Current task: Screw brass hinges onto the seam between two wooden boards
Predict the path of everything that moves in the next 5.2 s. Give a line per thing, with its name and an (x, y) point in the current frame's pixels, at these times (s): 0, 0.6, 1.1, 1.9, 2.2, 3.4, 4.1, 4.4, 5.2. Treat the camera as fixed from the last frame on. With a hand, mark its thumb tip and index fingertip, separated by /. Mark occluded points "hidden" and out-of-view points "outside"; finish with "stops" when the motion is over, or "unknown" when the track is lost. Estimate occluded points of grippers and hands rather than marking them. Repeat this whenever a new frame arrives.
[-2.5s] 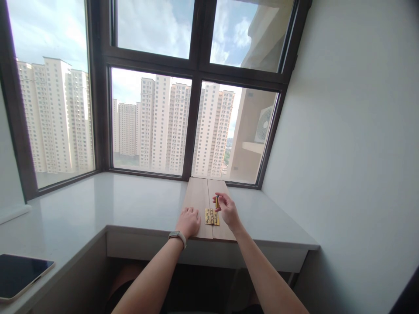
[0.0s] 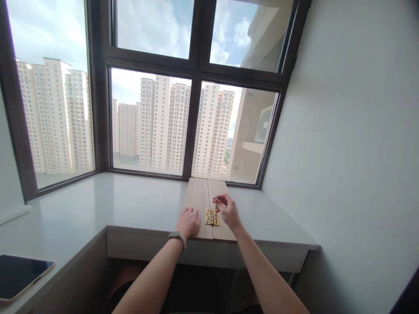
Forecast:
yellow and black screwdriver: (217, 208) (218, 207) (217, 208) (218, 209) (219, 204) (249, 222) (256, 213) (257, 209) (257, 209)
left hand: (200, 216)/(198, 215) (200, 216)/(199, 214) (200, 216)/(199, 214) (200, 216)/(199, 214) (200, 216)/(199, 214) (201, 216)/(199, 214) (190, 211)/(187, 205) (188, 215)/(183, 211) (187, 208)/(181, 204)
right hand: (215, 199)/(216, 199) (216, 198)/(215, 198) (216, 198)/(213, 197) (217, 199)/(216, 199) (220, 194)/(218, 193) (252, 226)/(253, 226) (246, 219)/(247, 219) (231, 214)/(236, 214) (234, 213)/(237, 213)

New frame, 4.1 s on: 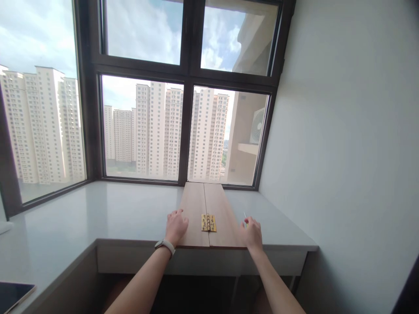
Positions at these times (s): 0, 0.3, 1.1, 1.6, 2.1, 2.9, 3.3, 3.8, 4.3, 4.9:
two wooden boards joined by a brass hinge: (207, 213) (207, 213) (206, 210) (206, 209) (209, 201) (215, 154) (215, 147) (218, 139) (217, 145) (216, 142)
left hand: (186, 218)/(183, 211) (184, 222)/(179, 218) (183, 215)/(176, 211) (190, 211)/(186, 213) (189, 205)/(185, 207) (190, 176)/(183, 168) (191, 178)/(180, 171) (196, 181)/(187, 174) (187, 181)/(179, 170) (192, 182)/(182, 176)
right hand: (243, 223)/(244, 222) (227, 219)/(233, 218) (231, 217)/(234, 218) (225, 216)/(228, 218) (229, 212)/(233, 212) (239, 187)/(245, 178) (234, 187)/(246, 181) (228, 188)/(238, 186) (241, 192)/(249, 183) (234, 189)/(246, 185)

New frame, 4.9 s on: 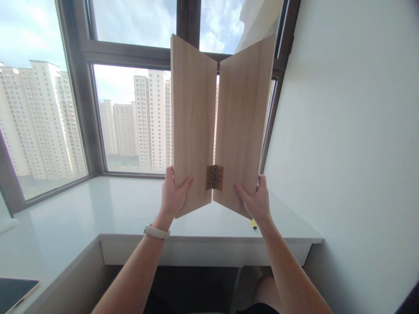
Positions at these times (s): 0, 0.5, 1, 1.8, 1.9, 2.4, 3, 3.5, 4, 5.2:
two wooden boards joined by a brass hinge: (216, 133) (212, 143) (216, 149) (216, 144) (216, 148) (216, 176) (213, 204) stops
yellow and black screwdriver: (254, 224) (254, 224) (254, 224) (254, 224) (254, 224) (254, 224) (254, 224) (254, 224) (254, 224) (232, 212)
left hand: (192, 177)/(181, 171) (191, 183)/(181, 179) (184, 181)/(178, 171) (195, 183)/(186, 178) (192, 182)/(182, 176) (190, 191)/(185, 184) (194, 209)/(188, 207) (194, 208)/(189, 207) (194, 207)/(185, 202) (191, 216)/(185, 206)
right hand: (237, 184)/(250, 179) (234, 187)/(245, 184) (243, 191)/(249, 179) (233, 189)/(243, 185) (237, 190)/(248, 185) (242, 201)/(246, 194) (235, 214)/(238, 212) (231, 213)/(234, 212) (229, 212)/(235, 211) (236, 216)/(238, 218)

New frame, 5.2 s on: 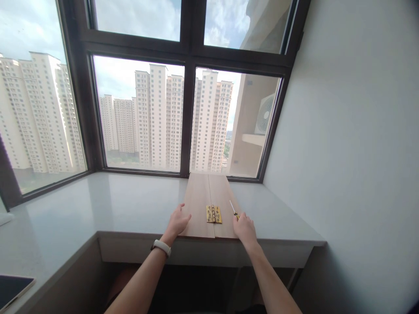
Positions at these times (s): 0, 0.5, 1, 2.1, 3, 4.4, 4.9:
two wooden boards joined by a brass hinge: (211, 203) (219, 205) (232, 207) (258, 208) (261, 208) (261, 209) (254, 208)
yellow and black screwdriver: (236, 214) (247, 215) (264, 218) (293, 219) (295, 223) (294, 226) (281, 220)
left hand: (191, 216)/(185, 205) (199, 221)/(196, 208) (217, 224)/(214, 209) (257, 234)/(253, 219) (271, 262)/(274, 242) unknown
right hand: (238, 217)/(240, 219) (248, 217)/(249, 219) (264, 218)/(267, 220) (293, 220)/(297, 223) (294, 224)/(297, 225) (288, 219)/(296, 220) (281, 221)/(288, 221)

